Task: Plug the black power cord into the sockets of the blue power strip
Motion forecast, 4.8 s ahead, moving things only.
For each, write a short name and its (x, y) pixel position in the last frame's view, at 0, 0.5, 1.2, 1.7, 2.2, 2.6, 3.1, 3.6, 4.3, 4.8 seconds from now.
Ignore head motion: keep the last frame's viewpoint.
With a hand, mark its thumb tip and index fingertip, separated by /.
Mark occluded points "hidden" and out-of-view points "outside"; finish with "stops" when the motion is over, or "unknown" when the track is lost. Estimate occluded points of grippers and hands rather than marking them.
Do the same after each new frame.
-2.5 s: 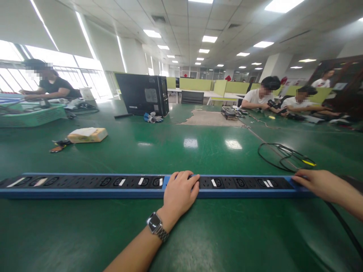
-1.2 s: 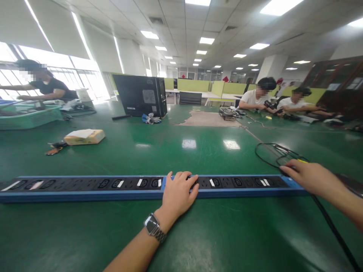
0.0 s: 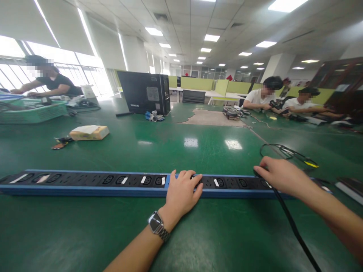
black power cord with plug: (258, 173) (211, 181) (209, 180) (206, 181) (204, 181) (204, 181) (243, 176) (257, 180) (254, 181) (295, 181)
left hand: (202, 183)/(203, 176) (203, 193)/(203, 176) stops
right hand: (254, 168)/(259, 172) (208, 173)/(211, 178) (207, 171)/(211, 174) (208, 172)/(210, 173) (207, 171)/(209, 172) (206, 173)/(209, 174) (239, 170)/(244, 174) (254, 174)/(259, 178) (250, 176)/(254, 179) (290, 176)/(293, 179)

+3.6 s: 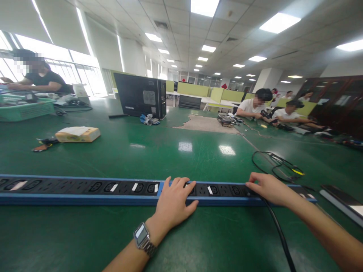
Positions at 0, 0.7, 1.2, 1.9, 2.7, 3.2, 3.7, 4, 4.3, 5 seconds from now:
black power cord with plug: (251, 189) (248, 190) (285, 190) (284, 189) (276, 189) (291, 185) (291, 189) (290, 191) (289, 190) (282, 188)
right hand: (248, 183)/(252, 187) (244, 185)/(247, 188) (281, 184)/(284, 188) (279, 184)/(283, 188) (274, 186)/(278, 189) (286, 180)/(287, 184) (286, 185)/(287, 187) (285, 187)/(287, 191) (285, 187)/(286, 191) (279, 184)/(280, 189)

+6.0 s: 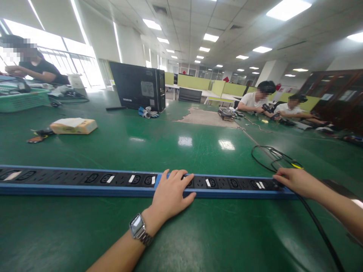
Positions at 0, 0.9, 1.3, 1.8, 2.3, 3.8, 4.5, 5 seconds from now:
black power cord with plug: (278, 183) (279, 171) (247, 181) (245, 183) (236, 171) (198, 182) (203, 184) (205, 150)
left hand: (194, 193)/(194, 176) (194, 193)/(194, 177) (194, 194)/(194, 177) (194, 194)/(195, 177) (195, 194)/(194, 177) (192, 189)/(192, 180) (209, 188)/(217, 207) (209, 161)/(213, 182)
right hand: (274, 176)/(277, 181) (270, 169)/(271, 171) (244, 174)/(248, 180) (242, 178)/(246, 181) (234, 165)/(239, 170) (197, 173)/(200, 178) (207, 172)/(210, 179) unknown

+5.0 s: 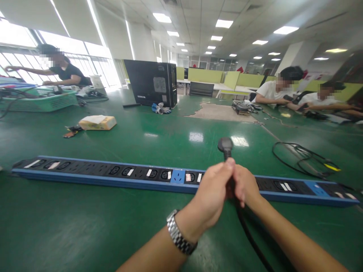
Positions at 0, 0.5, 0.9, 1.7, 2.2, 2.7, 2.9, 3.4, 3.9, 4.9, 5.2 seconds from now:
black power cord with plug: (226, 146) (174, 174) (178, 178) (178, 175) (177, 175) (177, 176) (177, 176) (178, 176) (178, 175) (174, 166) (115, 146)
left hand: (231, 159)/(235, 181) (170, 180)/(169, 204) (178, 188)/(183, 208) (180, 182)/(184, 193) (177, 183)/(185, 191) (180, 182)/(183, 194) (179, 184)/(183, 194) (180, 180)/(183, 186) (180, 176)/(180, 194) (175, 171)/(179, 182) (114, 151)/(123, 161)

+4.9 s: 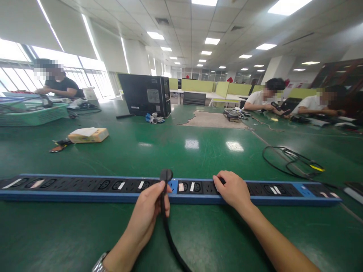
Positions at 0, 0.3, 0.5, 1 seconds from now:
black power cord with plug: (166, 176) (105, 160) (109, 175) (128, 185)
left hand: (167, 182)/(171, 193) (105, 165)/(113, 174) (100, 176)/(103, 186) (127, 185)/(124, 202)

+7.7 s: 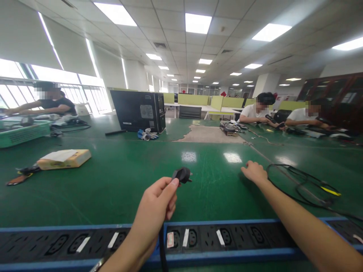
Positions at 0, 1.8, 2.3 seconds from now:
left hand: (179, 178)/(179, 188) (210, 220)/(206, 176) (197, 264)/(199, 217)

